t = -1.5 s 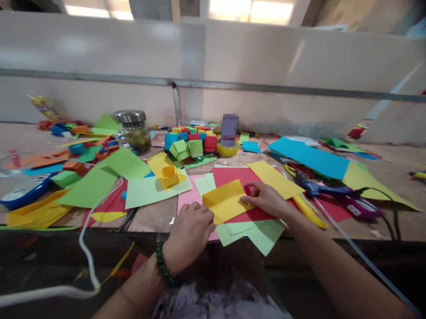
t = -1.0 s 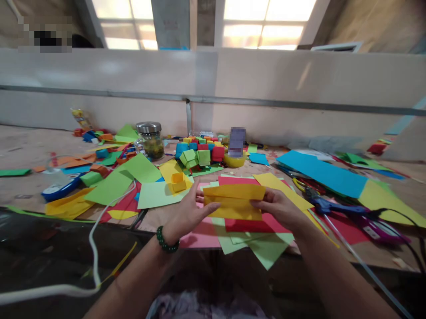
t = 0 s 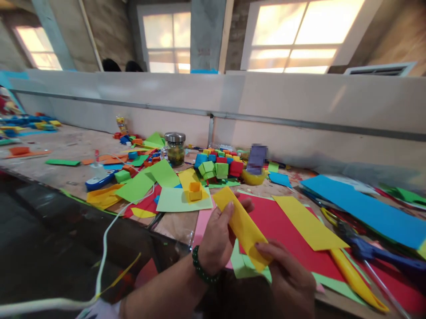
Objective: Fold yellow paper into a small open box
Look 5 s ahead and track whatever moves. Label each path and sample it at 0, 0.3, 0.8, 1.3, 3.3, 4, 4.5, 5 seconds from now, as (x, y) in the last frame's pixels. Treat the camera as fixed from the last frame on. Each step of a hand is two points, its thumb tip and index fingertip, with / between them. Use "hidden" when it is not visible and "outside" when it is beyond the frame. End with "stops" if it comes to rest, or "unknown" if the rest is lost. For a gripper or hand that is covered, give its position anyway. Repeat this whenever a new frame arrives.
folded yellow paper: (243, 228) (240, 225) (264, 241) (249, 256) (245, 213) (243, 212) (246, 220) (246, 227)
left hand: (235, 202)/(239, 198) (247, 207)/(256, 208) (273, 236)/(281, 256) (269, 236)/(262, 245) (245, 179)/(238, 188) (252, 184)/(253, 193) (250, 193)/(245, 195) (239, 221)/(230, 219)
right hand: (267, 252)/(258, 247) (274, 250)/(267, 246) (265, 231)/(267, 237) (259, 227)/(264, 233) (243, 225)/(242, 231) (242, 226)/(242, 228) (246, 233)/(256, 243) (257, 223)/(266, 232)

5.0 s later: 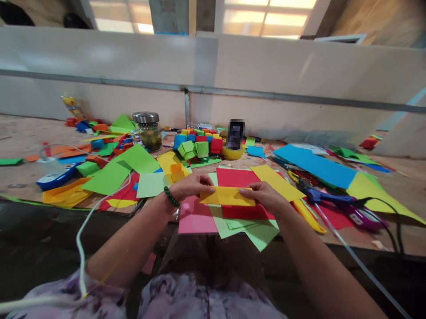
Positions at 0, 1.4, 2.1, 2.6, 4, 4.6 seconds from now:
folded yellow paper: (228, 196) (226, 211) (233, 204) (237, 202) (239, 206) (237, 206)
left hand: (221, 192)/(214, 192) (230, 198)/(216, 204) (232, 199)/(219, 209) (224, 206)/(227, 204) (234, 216)/(237, 211) (224, 225)/(231, 214)
right hand: (237, 191)/(246, 197) (250, 181)/(249, 185) (246, 182)/(248, 186) (247, 191)/(249, 196) (252, 206)/(243, 204) (257, 208)/(249, 204)

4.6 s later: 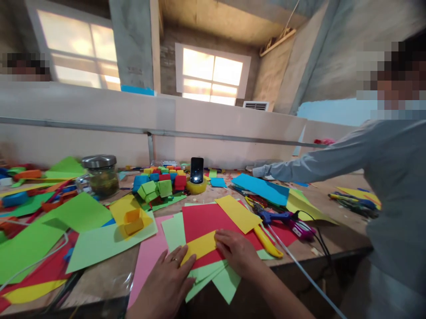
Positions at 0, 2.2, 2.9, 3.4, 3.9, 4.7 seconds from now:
folded yellow paper: (201, 246) (185, 240) (190, 246) (179, 248) (196, 259) (200, 254)
right hand: (219, 243)/(212, 241) (205, 226)/(196, 213) (197, 263)/(190, 268) (196, 251)/(190, 258) (216, 253)/(206, 249) (223, 260)/(217, 255)

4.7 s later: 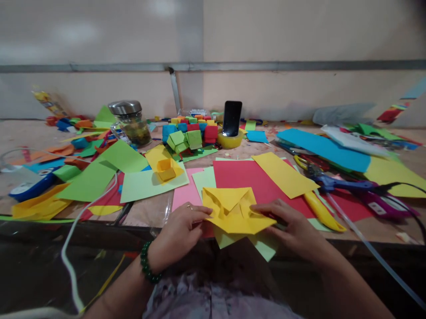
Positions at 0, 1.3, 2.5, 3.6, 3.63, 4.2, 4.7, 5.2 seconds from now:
folded yellow paper: (236, 211) (237, 216) (233, 198) (234, 196) (234, 195) (232, 193) (230, 193) (233, 201)
left hand: (200, 226)/(215, 224) (203, 229)/(226, 220) (220, 214)/(223, 203) (221, 221)/(225, 217) (221, 219)/(224, 216) (215, 209)/(199, 181) (214, 205)/(216, 195) (215, 208)/(217, 199)
right hand: (263, 222)/(255, 215) (267, 223)/(248, 218) (258, 209)/(252, 209) (262, 219)/(263, 217) (261, 216)/(263, 215) (256, 208)/(263, 210) (253, 205)/(264, 182) (251, 204)/(247, 195)

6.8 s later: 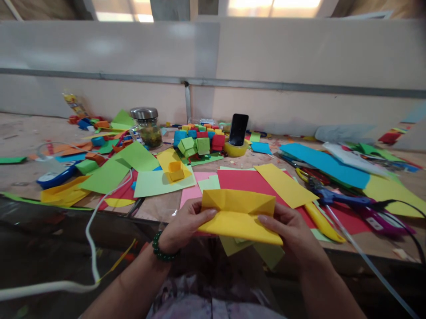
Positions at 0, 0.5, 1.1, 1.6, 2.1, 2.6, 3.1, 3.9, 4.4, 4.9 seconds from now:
folded yellow paper: (239, 216) (239, 215) (225, 209) (231, 219) (240, 218) (241, 221) (246, 219) (246, 227) (252, 225) (263, 229)
left hand: (222, 214)/(223, 207) (207, 191)/(217, 197) (208, 184)/(228, 186) (230, 202)/(243, 205) (243, 211)/(248, 212) (244, 214)/(246, 216) (230, 212)/(243, 207) (247, 220)/(246, 219) (245, 222)/(252, 221) (238, 234)/(265, 225)
right hand: (258, 218)/(251, 206) (259, 216)/(257, 213) (247, 235)/(233, 221) (265, 222)/(266, 207) (246, 204)/(252, 207) (244, 207)/(249, 194) (252, 220)/(252, 211) (253, 217)/(256, 220) (257, 221)/(258, 216) (262, 228)/(263, 218)

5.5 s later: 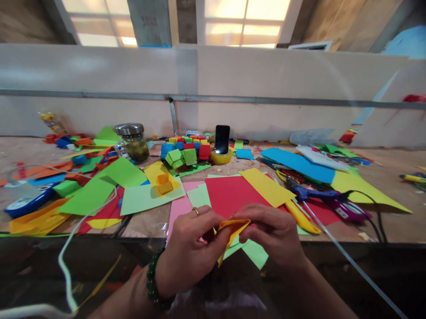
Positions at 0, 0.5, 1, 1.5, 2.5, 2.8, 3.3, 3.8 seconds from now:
folded yellow paper: (233, 233) (234, 236) (231, 237) (234, 245) (230, 238) (228, 237) (229, 235) (235, 225)
left hand: (229, 225)/(229, 235) (234, 228)/(235, 235) (232, 227)/(232, 236) (233, 226)/(234, 233) (228, 221)/(234, 225) (228, 222)/(235, 225) (228, 224)/(236, 222) (216, 231)/(232, 218)
right hand: (240, 232)/(236, 218) (238, 233)/(233, 217) (238, 232)/(234, 219) (237, 225)/(237, 223) (236, 218)/(236, 217) (237, 219)/(235, 218) (237, 217)/(234, 215) (238, 226)/(239, 215)

